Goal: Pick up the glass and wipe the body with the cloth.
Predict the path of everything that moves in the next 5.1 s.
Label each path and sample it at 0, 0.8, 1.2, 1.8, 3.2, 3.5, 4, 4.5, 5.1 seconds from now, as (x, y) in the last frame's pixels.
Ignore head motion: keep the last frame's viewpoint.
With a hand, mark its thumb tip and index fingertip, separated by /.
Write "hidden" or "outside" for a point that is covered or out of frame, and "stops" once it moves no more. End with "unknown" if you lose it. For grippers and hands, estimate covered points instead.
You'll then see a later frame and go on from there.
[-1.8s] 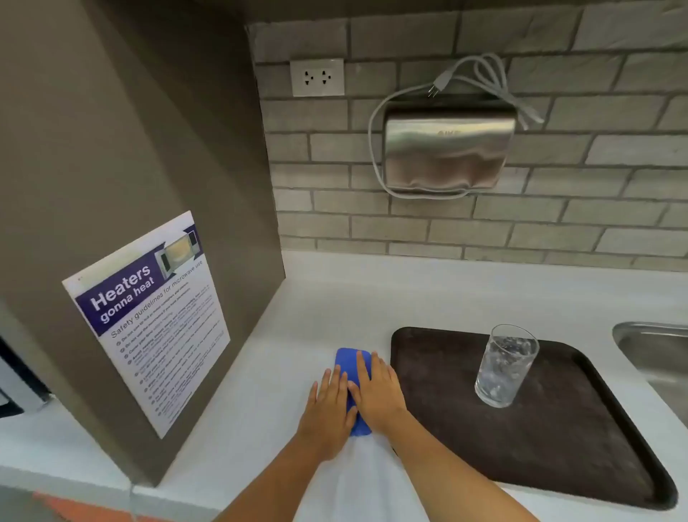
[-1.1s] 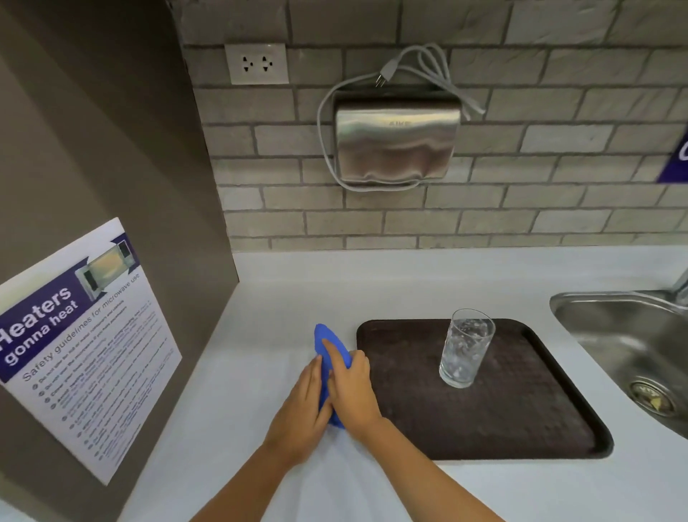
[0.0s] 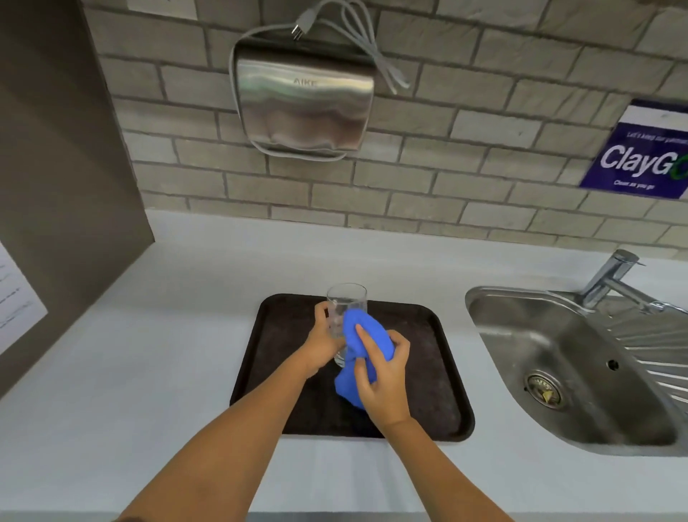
blue cloth: (363, 353) (305, 330) (325, 322) (337, 335) (339, 325) (336, 331) (338, 325) (339, 330) (345, 324)
clear drinking glass: (345, 321) (290, 300) (310, 303) (317, 319) (315, 316) (314, 319) (316, 317) (317, 316) (321, 316)
left hand: (353, 332)/(337, 309) (306, 300)/(313, 299) (309, 290)/(322, 290) (311, 290)/(329, 297) (317, 284)/(310, 278) (319, 288)/(322, 285) (310, 286)/(330, 290) (317, 287)/(329, 294) (324, 280)/(336, 286)
right hand: (359, 356)/(361, 323) (305, 296)/(295, 280) (328, 288)/(318, 277) (328, 298)/(330, 287) (333, 290)/(337, 265) (334, 297)/(335, 274) (337, 289)/(337, 265) (341, 288)/(340, 269) (329, 292)/(343, 266)

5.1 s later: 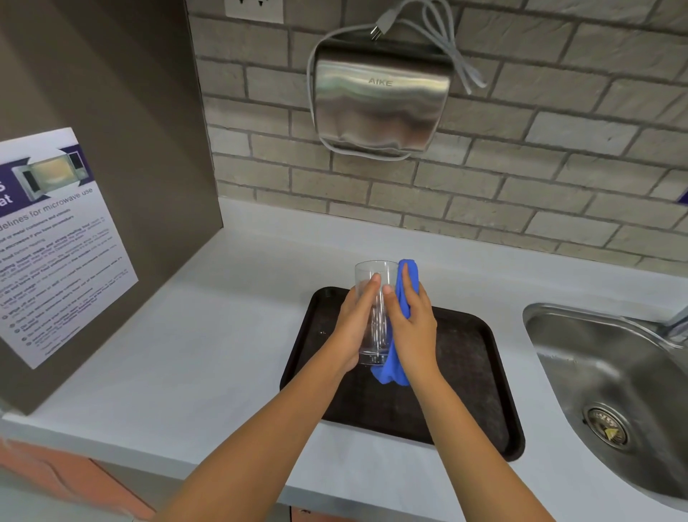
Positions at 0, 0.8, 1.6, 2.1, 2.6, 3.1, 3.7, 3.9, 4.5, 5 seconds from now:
blue cloth: (398, 323) (398, 342) (398, 328) (409, 330) (414, 341) (416, 321) (411, 343) (407, 346) (415, 300) (409, 330)
clear drinking glass: (374, 312) (379, 298) (380, 312) (391, 308) (401, 302) (390, 322) (393, 300) (396, 300) (384, 314) (389, 296)
left hand: (381, 278)/(391, 285) (365, 265)/(395, 279) (383, 269)/(397, 286) (383, 265)/(410, 288) (403, 280)/(393, 278) (389, 281)/(415, 297) (373, 258)/(409, 280) (377, 260)/(384, 270) (403, 298)/(423, 295) (377, 272)/(400, 279)
right hand: (386, 290)/(400, 266) (405, 285)/(385, 289) (410, 287)/(401, 276) (421, 278)/(402, 279) (427, 290)/(416, 285) (416, 281)/(414, 259) (421, 284)/(400, 286) (420, 292)/(403, 295) (400, 283)/(405, 253) (415, 282)/(416, 262)

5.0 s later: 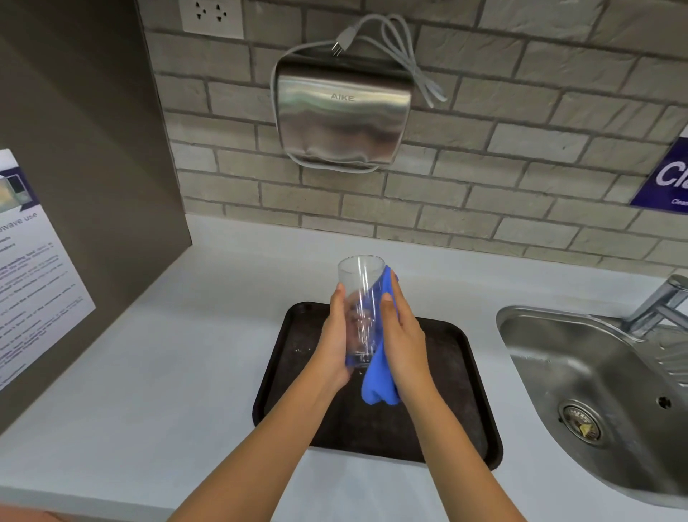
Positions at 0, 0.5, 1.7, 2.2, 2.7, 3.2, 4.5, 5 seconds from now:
blue cloth: (381, 347) (379, 337) (376, 335) (384, 319) (378, 365) (375, 335) (385, 322) (383, 349)
clear drinking glass: (361, 311) (360, 328) (359, 323) (358, 317) (365, 303) (354, 318) (363, 334) (366, 312)
left hand: (347, 288)/(371, 293) (363, 295)/(379, 301) (357, 296)/(375, 298) (363, 293)/(384, 295) (356, 281)/(373, 290) (358, 288)/(375, 299) (373, 297)/(386, 303) (349, 272)/(375, 277)
right hand: (385, 297)/(385, 276) (378, 303)/(386, 272) (385, 293)/(387, 268) (365, 305)/(364, 273) (389, 305)/(372, 302) (358, 321)/(364, 290) (384, 296)/(382, 268) (396, 299)/(382, 288)

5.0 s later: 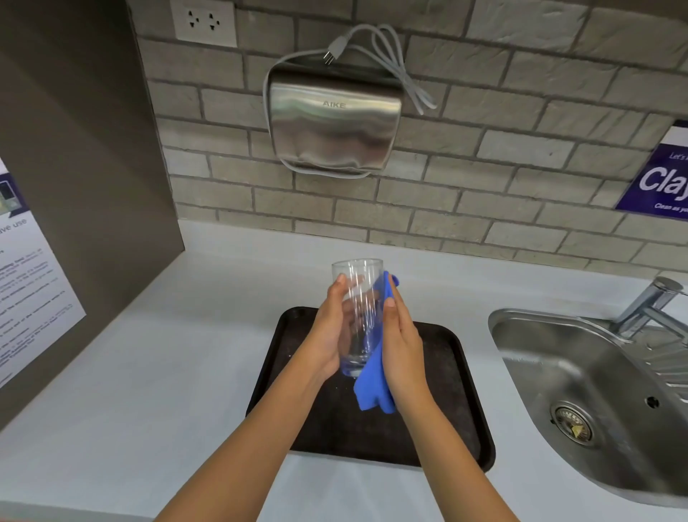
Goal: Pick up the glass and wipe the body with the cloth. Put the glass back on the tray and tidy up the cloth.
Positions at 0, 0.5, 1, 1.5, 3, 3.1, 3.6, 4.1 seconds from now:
blue cloth: (375, 353) (375, 359) (371, 369) (374, 407) (204, 372) (206, 381) (236, 372) (236, 360)
clear drinking glass: (358, 316) (368, 305) (363, 312) (363, 331) (371, 351) stops
left hand: (341, 276)/(367, 281) (372, 292)/(354, 282) (361, 293)/(371, 300) (379, 330)/(361, 310) (200, 337)/(206, 326) (197, 343)/(197, 330) (224, 346)/(234, 330) (223, 319)/(227, 303)
right hand: (387, 303)/(374, 292) (390, 320)/(393, 299) (392, 320)/(381, 310) (387, 363)/(384, 344) (205, 350)/(218, 324) (210, 355)/(230, 331) (254, 349)/(256, 342) (248, 336)/(265, 318)

